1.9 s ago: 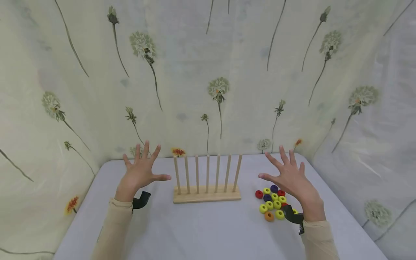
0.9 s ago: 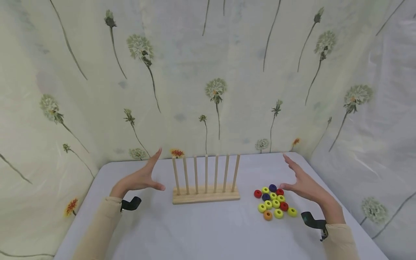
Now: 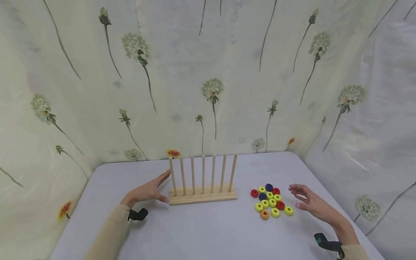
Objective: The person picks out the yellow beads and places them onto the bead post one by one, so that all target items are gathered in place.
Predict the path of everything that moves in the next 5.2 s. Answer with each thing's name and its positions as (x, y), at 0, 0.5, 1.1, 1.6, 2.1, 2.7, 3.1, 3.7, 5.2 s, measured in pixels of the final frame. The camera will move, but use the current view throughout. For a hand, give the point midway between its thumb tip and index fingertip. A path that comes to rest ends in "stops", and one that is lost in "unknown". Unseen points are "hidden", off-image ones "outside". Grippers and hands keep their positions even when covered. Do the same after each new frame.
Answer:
yellow bead: (289, 211) (289, 211) (289, 211) (288, 211) (288, 211) (288, 210) (291, 209) (291, 209) (276, 189)
left hand: (179, 182) (184, 189) (185, 193) stops
right hand: (295, 192) (294, 202) (292, 206) (292, 207) (292, 208) (292, 207) (294, 206) (294, 206) (279, 187)

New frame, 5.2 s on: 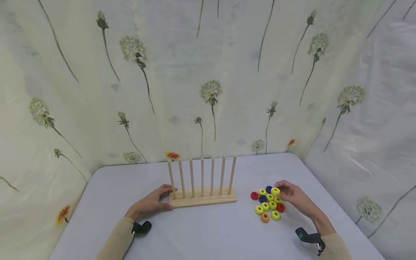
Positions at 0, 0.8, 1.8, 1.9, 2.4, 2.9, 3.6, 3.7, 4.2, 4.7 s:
yellow bead: (276, 191) (258, 175) (244, 155) (243, 154) (238, 152) (236, 152) (235, 155) (235, 155) (229, 192) (229, 192)
right hand: (279, 189) (263, 174) (250, 155) (249, 154) (244, 152) (243, 152) stops

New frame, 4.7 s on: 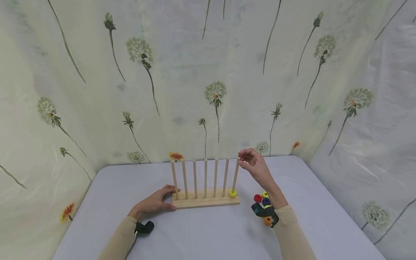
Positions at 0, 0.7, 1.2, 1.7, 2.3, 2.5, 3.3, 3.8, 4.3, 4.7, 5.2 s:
right hand: (245, 157) (251, 158) (266, 168) (283, 178) (292, 191) (292, 193) (288, 198) (287, 198) stops

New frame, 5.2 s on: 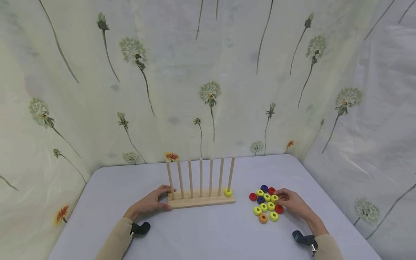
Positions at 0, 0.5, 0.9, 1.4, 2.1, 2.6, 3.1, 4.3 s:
yellow bead: (274, 198) (275, 198) (275, 197) (269, 194) (260, 190) (255, 183) (251, 175) (241, 156)
right hand: (279, 196) (279, 196) (279, 194) (274, 190) (265, 188) (260, 182) (256, 174) (247, 154)

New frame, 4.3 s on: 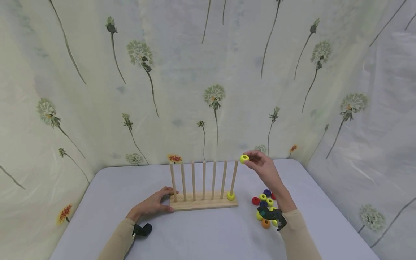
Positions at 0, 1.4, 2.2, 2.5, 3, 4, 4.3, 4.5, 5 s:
yellow bead: (244, 159) (238, 159) (231, 192) stops

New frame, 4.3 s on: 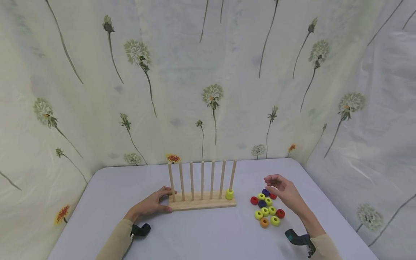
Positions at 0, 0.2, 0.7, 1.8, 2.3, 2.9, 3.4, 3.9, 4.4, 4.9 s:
yellow bead: (275, 221) (275, 221) (275, 221) (275, 221) (275, 221) (274, 221) (274, 220) (275, 221) (275, 215) (270, 207)
right hand: (271, 181) (274, 187) (280, 199) (282, 214) (282, 214) (280, 216) (280, 217) (279, 217) (280, 212) (275, 203)

